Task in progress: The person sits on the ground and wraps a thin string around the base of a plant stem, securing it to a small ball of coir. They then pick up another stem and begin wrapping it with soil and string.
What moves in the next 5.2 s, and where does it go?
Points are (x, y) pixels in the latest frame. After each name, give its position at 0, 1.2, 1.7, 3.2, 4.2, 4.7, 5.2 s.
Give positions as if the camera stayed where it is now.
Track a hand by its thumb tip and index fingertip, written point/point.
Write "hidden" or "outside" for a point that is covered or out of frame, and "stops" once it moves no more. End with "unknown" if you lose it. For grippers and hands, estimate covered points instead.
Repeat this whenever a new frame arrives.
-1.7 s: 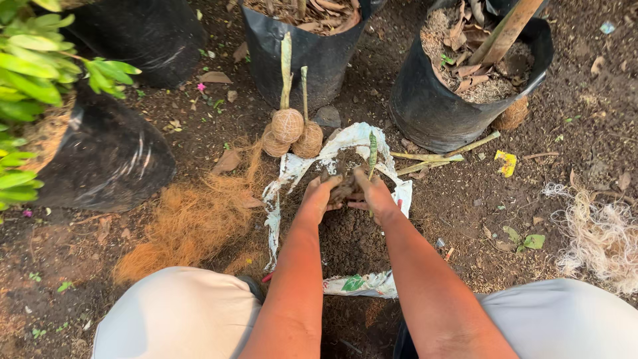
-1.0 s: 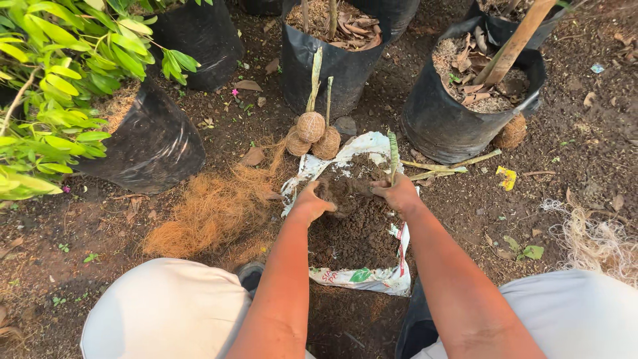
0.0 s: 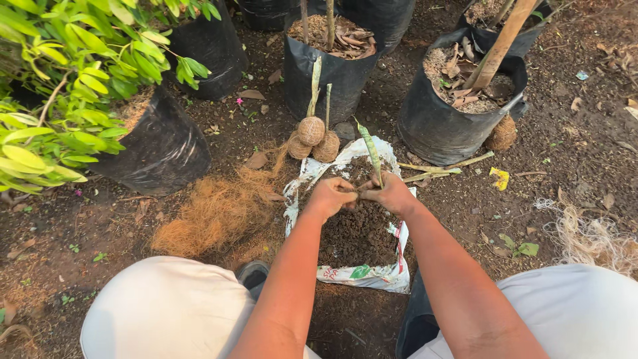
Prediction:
striped green snake plant cutting: (372, 155) (395, 151) (377, 142) (395, 154) (390, 127) (389, 104) (390, 113)
ball of damp soil: (349, 195) hidden (340, 190) (346, 185) (342, 175) (343, 161) (345, 158)
left hand: (356, 197)/(354, 192) (318, 188)/(323, 179) (338, 182)/(344, 178) (352, 203)/(349, 180) (331, 158)/(342, 169) (324, 144)/(336, 157) (335, 145)/(348, 149)
right hand: (363, 195)/(375, 185) (383, 196)/(398, 190) (378, 154)/(370, 166) (365, 176)/(366, 174) (358, 153)/(362, 152) (351, 136)/(353, 136) (362, 137)/(362, 135)

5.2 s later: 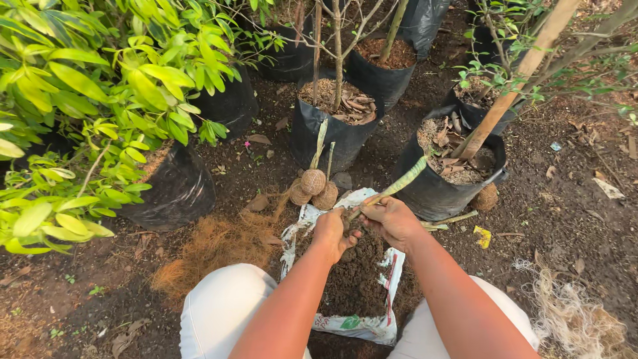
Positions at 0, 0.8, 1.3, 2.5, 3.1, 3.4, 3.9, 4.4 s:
striped green snake plant cutting: (393, 186) (404, 196) (395, 203) (378, 189) (378, 203) (395, 206) (392, 189) (400, 191)
ball of damp soil: (348, 222) (355, 228) (349, 238) (349, 242) (354, 257) (352, 260) (357, 243) (359, 238)
left hand: (340, 210)/(351, 214) (352, 216)/(358, 217) (340, 228)/(347, 229) (339, 228)/(347, 235) (344, 238)/(353, 247) (344, 245)/(360, 252) (349, 227)/(355, 243) (342, 218)/(365, 237)
right hand: (366, 206)/(365, 203) (374, 221)/(368, 216) (361, 232)/(359, 226) (353, 235)/(350, 228) (361, 251)/(359, 242) (365, 251)/(365, 244) (364, 233)/(363, 227) (370, 220)/(370, 216)

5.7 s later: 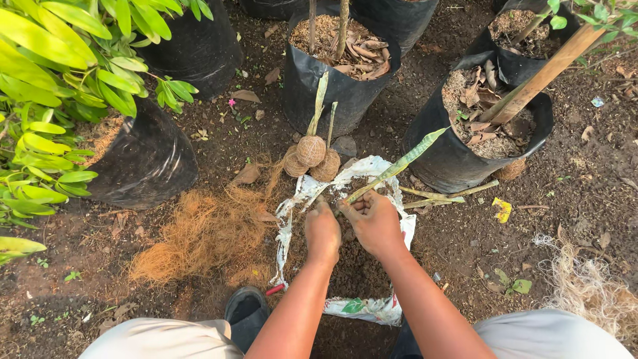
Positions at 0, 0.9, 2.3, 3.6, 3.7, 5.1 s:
striped green snake plant cutting: (393, 170) (387, 169) (334, 154) (352, 157) (347, 158) (361, 165)
ball of damp soil: (341, 217) (343, 222) (332, 215) (350, 228) (349, 225) (358, 232)
left hand: (319, 195)/(336, 214) (331, 209)/(348, 211) (335, 209)/(340, 199) (339, 209)/(350, 210) (339, 210)/(349, 208) (336, 210)/(347, 225)
right hand: (341, 207)/(349, 208) (338, 210)/(350, 215) (349, 241)/(349, 235) (370, 227)/(363, 224) (371, 226)/(368, 219) (355, 238)/(359, 224)

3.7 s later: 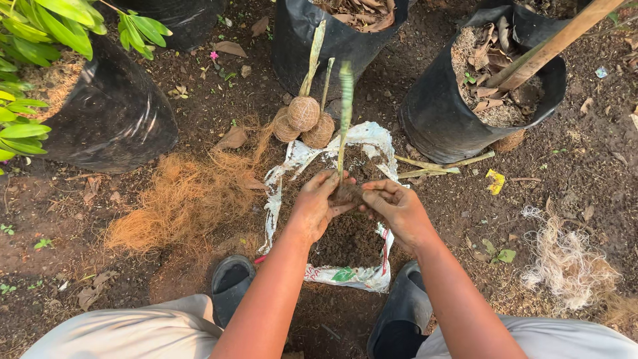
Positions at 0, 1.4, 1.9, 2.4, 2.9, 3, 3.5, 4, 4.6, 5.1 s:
striped green snake plant cutting: (345, 122) (360, 130) (364, 119) (305, 115) (369, 127) (393, 138) (429, 160) (420, 162) (410, 146) (410, 131)
ball of damp soil: (344, 194) (353, 202) (351, 199) (314, 189) (331, 187) (342, 187) (350, 190) (347, 191) (349, 204) (348, 198)
left hand: (334, 178)/(344, 176) (330, 179)/(341, 195) (333, 176)/(345, 191) (300, 166)/(317, 182) (345, 182)/(336, 170) (354, 189)/(344, 172) (343, 167)/(357, 178) (340, 167)/(348, 181) (342, 173)/(356, 199) (341, 181)/(351, 183)
right hand: (367, 196)/(364, 189) (350, 208)/(354, 194) (365, 196)/(365, 189) (396, 187)/(391, 186) (370, 193)/(368, 172) (369, 189)/(368, 168) (371, 175)/(368, 171) (367, 179)/(363, 176) (369, 182)/(366, 179) (369, 177)/(365, 169)

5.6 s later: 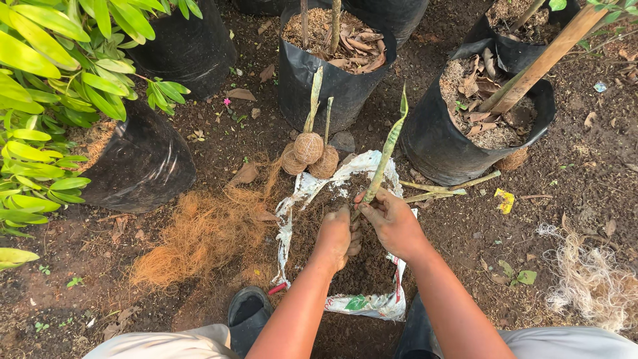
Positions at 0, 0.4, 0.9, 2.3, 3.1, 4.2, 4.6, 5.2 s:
striped green snake plant cutting: (387, 155) (410, 166) (399, 168) (399, 187) (384, 222) (329, 204) (318, 195) (312, 180)
ball of damp soil: (353, 225) (352, 221) (347, 221) (346, 255) (335, 288) (316, 256) (322, 245) (324, 236)
left hand: (346, 206)/(351, 223) (349, 199)/(352, 204) (339, 199)/(349, 207) (338, 230)/(349, 250) (328, 272)/(337, 284) (311, 237)/(319, 247) (316, 232)/(322, 237) (317, 227)/(321, 227)
right hand: (361, 207)/(358, 200) (371, 198)/(367, 194) (361, 207)/(357, 201) (358, 247)/(355, 240) (353, 284)/(346, 273) (365, 229)/(360, 216) (347, 213)/(347, 193) (351, 222)/(360, 208)

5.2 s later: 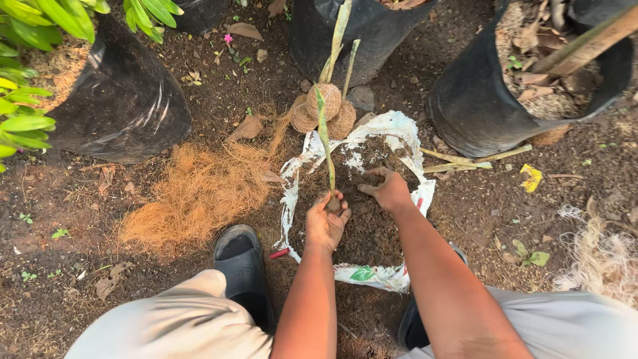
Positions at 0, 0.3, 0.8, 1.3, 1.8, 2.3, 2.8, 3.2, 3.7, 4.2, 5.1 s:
striped green snake plant cutting: (325, 142) (304, 144) (356, 119) (349, 94) (352, 105) (301, 111) (321, 106) (291, 114) (293, 119) (358, 117) (410, 105)
ball of damp soil: (334, 204) (349, 196) (338, 191) (353, 173) (349, 175) (339, 178) (351, 192) (342, 193) (347, 184) (363, 191) (348, 184)
left hand: (327, 194)/(331, 194) (340, 186)/(347, 184) (336, 179)/(348, 173) (343, 173)/(348, 160) (332, 157)/(353, 164) (319, 162)/(336, 176) (325, 154)/(350, 166) (351, 170)/(349, 173) (372, 187)/(362, 174) (381, 200)/(376, 197) (336, 165)/(354, 166)
right hand: (363, 191)/(374, 177) (378, 194)/(380, 181) (376, 197)/(381, 186) (367, 180)/(367, 170) (352, 185)/(353, 173) (347, 204)/(352, 188) (365, 193)/(364, 193) (393, 162)/(391, 166) (382, 193)/(378, 186) (388, 157)/(381, 150) (364, 161)/(363, 158)

